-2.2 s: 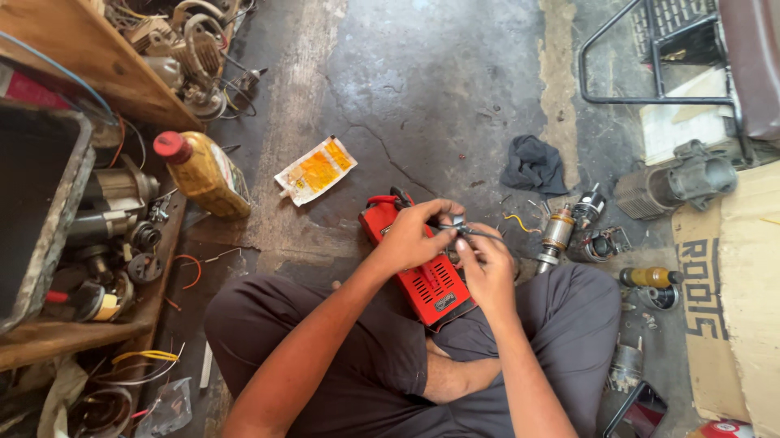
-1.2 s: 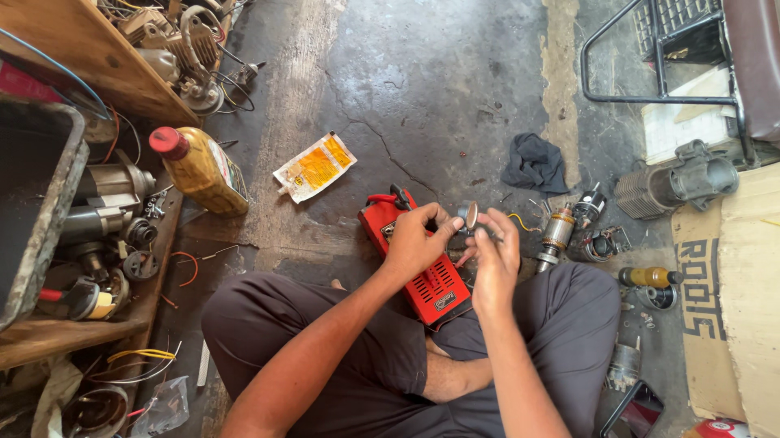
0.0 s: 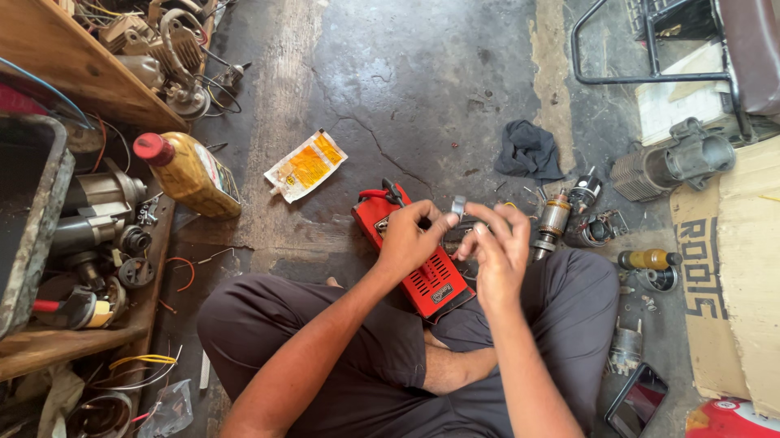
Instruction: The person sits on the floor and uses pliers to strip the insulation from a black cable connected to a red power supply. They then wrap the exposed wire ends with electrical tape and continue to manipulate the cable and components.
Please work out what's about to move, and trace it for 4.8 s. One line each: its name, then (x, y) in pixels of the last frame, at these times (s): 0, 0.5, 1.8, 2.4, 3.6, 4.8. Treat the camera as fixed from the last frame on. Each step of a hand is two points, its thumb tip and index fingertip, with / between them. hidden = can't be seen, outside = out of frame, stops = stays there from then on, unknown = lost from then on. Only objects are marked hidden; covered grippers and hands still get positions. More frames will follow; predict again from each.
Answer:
roll of electrical tape: (458, 207) (455, 220) (446, 238) (446, 211) (443, 214) (452, 229)
black cable: (470, 224) (472, 229) (464, 225) (465, 227) (467, 234) (471, 247)
left hand: (455, 218)/(439, 226) (447, 226)/(444, 217) (442, 219)/(439, 208) (449, 219)/(429, 229) (447, 224)/(428, 232) (451, 243)/(437, 237)
right hand: (481, 233)/(498, 214) (450, 235)/(449, 234) (457, 246)/(453, 240) (459, 251)/(457, 244) (450, 254)/(459, 228) (448, 250)/(447, 238)

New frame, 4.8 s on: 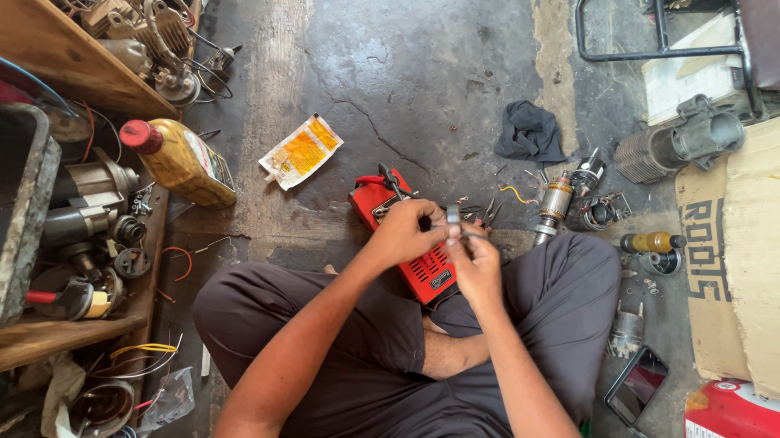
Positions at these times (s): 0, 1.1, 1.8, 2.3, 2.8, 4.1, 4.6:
roll of electrical tape: (453, 217) (455, 210) (465, 242) (469, 395) (469, 272) (439, 212) hidden
black cable: (473, 235) (478, 228) (484, 233) (465, 211) (457, 204) (464, 205) (463, 204)
left hand: (453, 231)/(438, 224) (456, 215)/(437, 224) (453, 244)/(459, 228) (446, 213)/(443, 217) (434, 212)/(453, 202) (429, 205)/(437, 194) (431, 201)/(431, 196)
right hand: (450, 237)/(449, 226) (464, 246)/(465, 234) (471, 232)/(463, 243) (458, 387)/(448, 376) (485, 262)/(472, 264) (438, 223)/(435, 214) (532, 367)/(531, 352)

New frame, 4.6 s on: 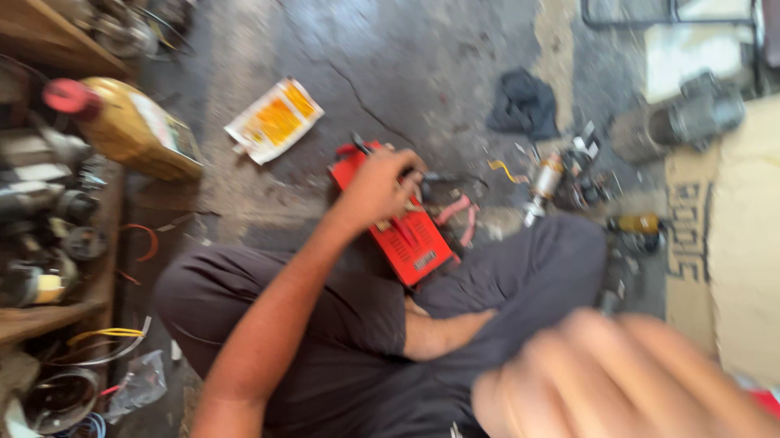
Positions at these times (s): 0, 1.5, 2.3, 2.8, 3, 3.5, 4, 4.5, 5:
roll of electrical tape: hidden (431, 190) (432, 195) (436, 169) (433, 171) (429, 199) (445, 182) (426, 192) (451, 191)
black cable: (451, 179) (463, 178) (455, 178) (451, 184) (452, 180) (451, 182) (432, 196) (451, 200) (429, 198)
left hand: (417, 175)/(416, 169) (419, 181)/(420, 173) (422, 183)/(415, 177) (436, 187)/(417, 186) (430, 172)/(411, 183) (430, 190)/(429, 179) (438, 202)/(419, 177) (430, 191)/(430, 177) (435, 210)/(422, 195)
right hand: (519, 366)/(518, 349) (452, 192)/(437, 185) (438, 197)/(463, 175) (455, 175)/(470, 162) (455, 202)/(462, 191) (440, 203)/(433, 201) (467, 172)/(447, 176) (426, 206)/(425, 201) (476, 188)/(466, 205)

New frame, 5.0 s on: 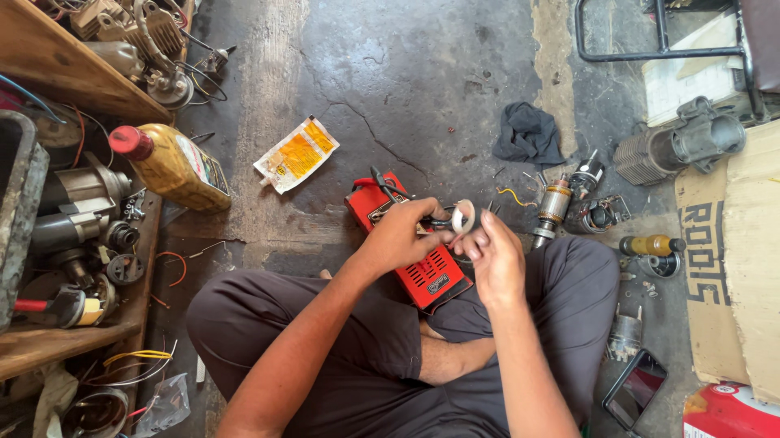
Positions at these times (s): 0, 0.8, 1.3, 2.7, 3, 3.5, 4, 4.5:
roll of electrical tape: (462, 218) (453, 235) (448, 204) (454, 221) (466, 239) (459, 211) (453, 252) (446, 233)
black cable: (441, 224) (455, 215) (469, 219) (475, 227) (473, 224) (470, 229) (470, 227) (466, 217)
left hand: (447, 236)/(435, 221) (439, 217)/(439, 206) (449, 215)/(434, 225) (452, 225)/(440, 226) (450, 223)/(450, 217) (453, 218)/(437, 227) (439, 228)/(440, 221) (440, 225)/(445, 216)
right hand: (486, 214)/(477, 231) (464, 236)/(455, 235) (459, 236)/(459, 223) (459, 233)/(454, 232) (488, 235)/(468, 226) (469, 244)/(470, 237) (459, 237)/(460, 225) (454, 228)/(447, 230)

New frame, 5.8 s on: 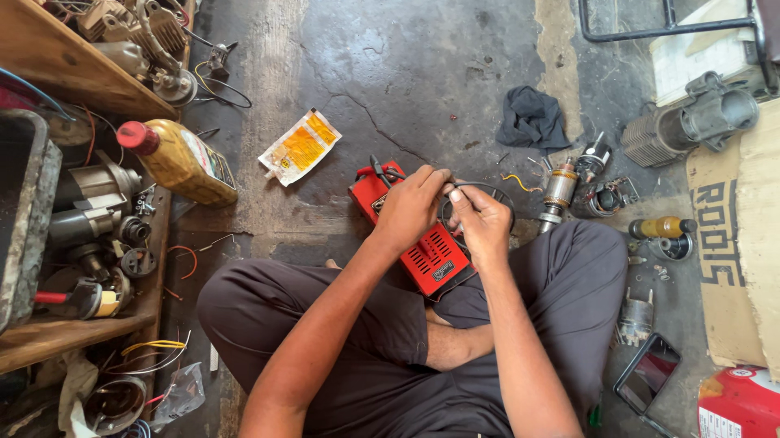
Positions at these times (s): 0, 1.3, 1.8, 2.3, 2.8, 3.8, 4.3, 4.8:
black cable: (470, 184) (418, 136) (415, 110) (535, 89) (456, 8) outside outside (235, 130)
red power supply box: (413, 238) (413, 238) (413, 238) (413, 238) (413, 238) (413, 238) (406, 222) (453, 181)
left hand: (445, 188)/(448, 173) (391, 152)/(399, 138) (370, 123)/(366, 110) (410, 155)/(404, 101) (423, 107)/(424, 69) outside outside outside
right hand: (453, 195)/(449, 188) (520, 180)/(525, 151) (483, 185)/(479, 191) (664, 190)/(642, 188) (454, 8)/outside (350, 130)/(341, 101) (363, 203)/(408, 139) (422, 202)/(410, 126)

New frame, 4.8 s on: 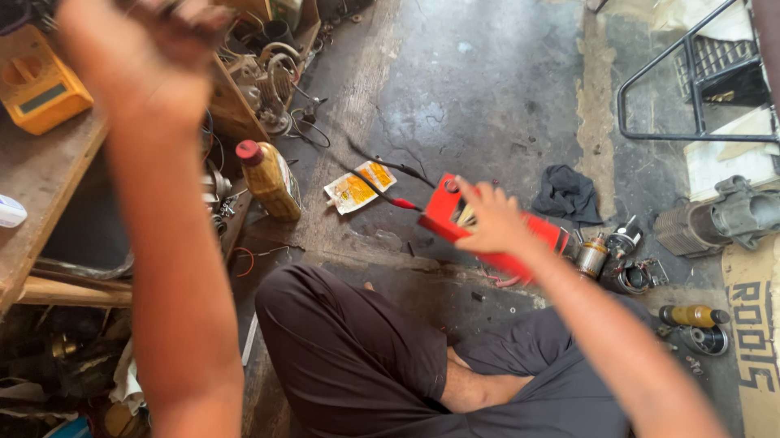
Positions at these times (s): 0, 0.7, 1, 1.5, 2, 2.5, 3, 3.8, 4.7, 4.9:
black cable: (341, 148) (395, 289) (420, 303) (498, 309) (488, 321) (496, 271) (480, 253) (469, 267) (466, 276) (469, 282)
red power supply box: (494, 231) (525, 162) (522, 163) (522, 163) (537, 169) (504, 119) (493, 136) stops
left hand: outside (339, 355)/(352, 360) (360, 357)/(379, 411) (404, 287)/(421, 293) (512, 222)/(503, 157) (505, 165)/(475, 117) (458, 174)/(494, 192) (482, 205)/(496, 219) (488, 198)/(494, 212) (489, 200)/(495, 214)
right hand: (462, 246)/(463, 180) (512, 175)/(483, 149) (491, 240)/(487, 244) (498, 319)/(477, 327) (475, 368)/(460, 367) (491, 305)/(472, 309) (469, 286)/(454, 294) (460, 301)/(449, 325) (451, 345)/(429, 352) (502, 319)/(444, 321)

